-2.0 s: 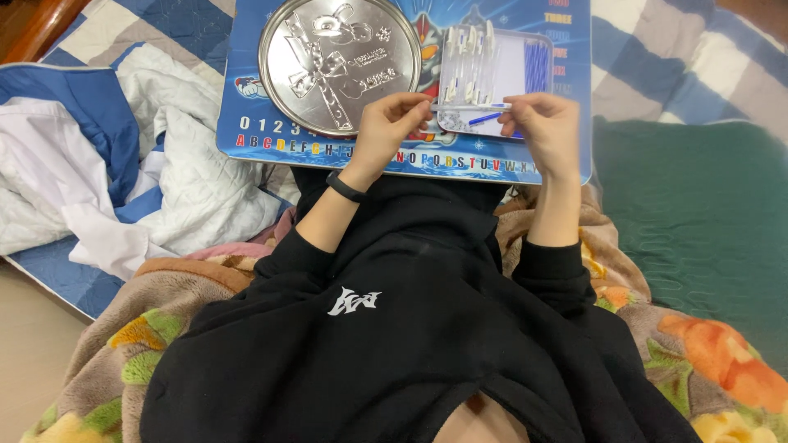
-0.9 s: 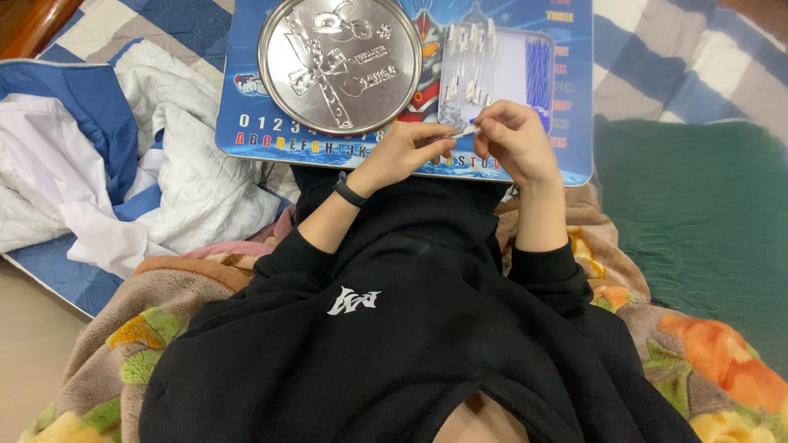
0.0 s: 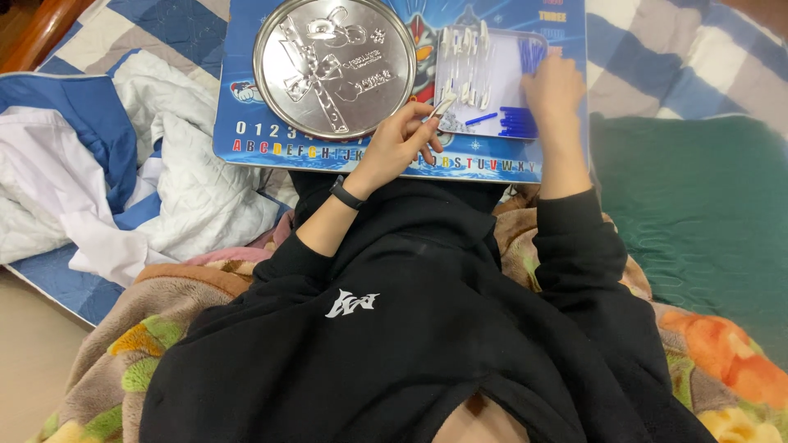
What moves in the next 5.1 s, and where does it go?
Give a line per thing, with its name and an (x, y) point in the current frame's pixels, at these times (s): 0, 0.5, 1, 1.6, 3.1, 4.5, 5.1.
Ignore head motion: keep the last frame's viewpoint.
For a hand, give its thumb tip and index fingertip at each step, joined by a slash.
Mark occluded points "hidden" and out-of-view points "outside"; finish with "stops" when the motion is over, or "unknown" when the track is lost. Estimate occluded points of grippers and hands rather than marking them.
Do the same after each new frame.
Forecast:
clear pen barrel with white clip: (433, 113) (432, 114) (432, 114) (432, 114) (428, 128) (429, 121) (418, 130)
thin blue ink refill: hidden hidden hidden (535, 86) (477, 108) hidden hidden
blue pen grip tip: (481, 118) (481, 118) (481, 118) (481, 118) (481, 118) hidden (452, 122)
left hand: (435, 124)/(436, 120) (435, 124)/(436, 120) (435, 125)/(436, 122) (435, 125)/(436, 122) (441, 132)/(452, 115) (435, 125)/(442, 113) (439, 127)/(442, 115)
right hand: (541, 84)/(540, 91) (530, 62)/(521, 64) (537, 78)/(532, 79) (533, 90)/(524, 104) (498, 88)/(501, 90) (471, 114)/(471, 115) (452, 123)/(447, 114)

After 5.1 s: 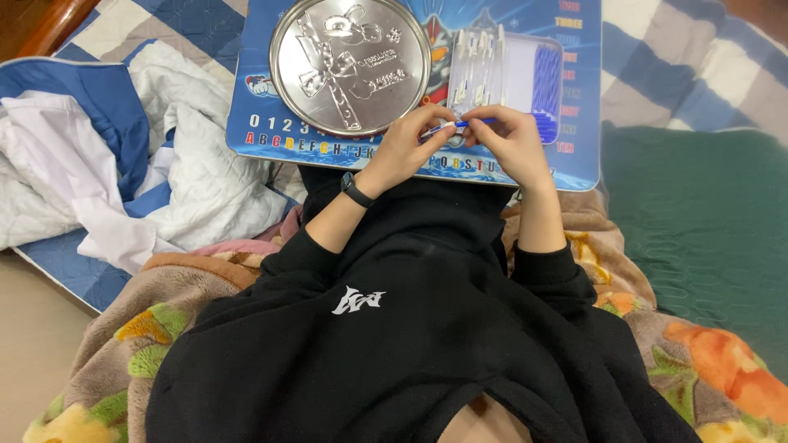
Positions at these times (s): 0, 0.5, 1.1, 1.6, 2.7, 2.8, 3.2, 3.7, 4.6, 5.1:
blue pen grip tip: (468, 123) (474, 127) (468, 125) (472, 133) (464, 126) hidden hidden hidden (470, 117) (453, 135)
left hand: (454, 127)/(458, 115) (458, 132)/(465, 122) (457, 132)/(462, 121) (458, 137)/(463, 127) (454, 137)/(460, 125) (455, 140)/(459, 122) (456, 143)/(457, 125) (452, 140)/(464, 120) (440, 126)/(443, 111) (457, 143)/(459, 125)
right hand: (468, 124)/(462, 115) (468, 132)/(471, 119) (466, 128)/(468, 121) (461, 139)/(469, 128) (459, 131)/(463, 127) (456, 131)/(460, 127) (452, 133)/(456, 129) (469, 122)/(477, 119) (543, 94)/(545, 72) (487, 118)/(502, 73)

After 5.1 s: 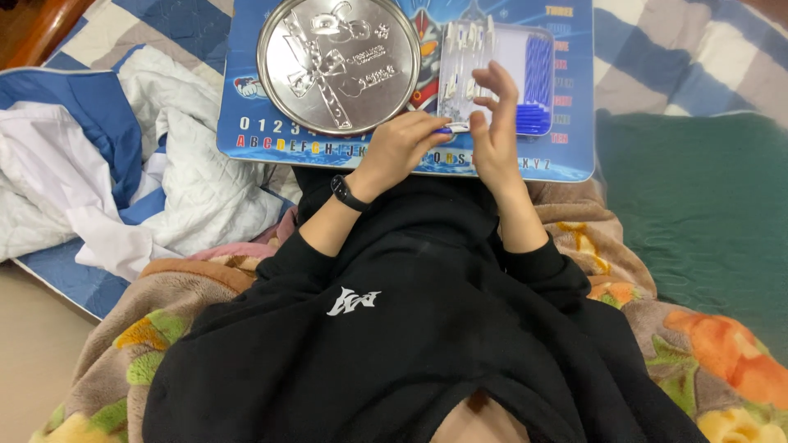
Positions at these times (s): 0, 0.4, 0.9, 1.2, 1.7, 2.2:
clear pen barrel with white clip: (438, 128) (398, 95) (356, 60) (288, 24) (285, 21) (278, 27)
blue pen grip tip: (443, 130) (410, 87) (374, 41) (310, 19) (299, 14) (287, 8)
left hand: (448, 138)/(450, 120) (453, 143)/(449, 135) (357, 74)/(360, 54) (282, 55)/(293, 30) (301, 54)/(296, 30) (330, 42)/(326, 23)
right hand: (476, 112)/(490, 65) (453, 124)/(472, 69) (494, 94)/(508, 62) (489, 96)/(495, 69) (489, 95)/(485, 80) (517, 87)/(514, 71)

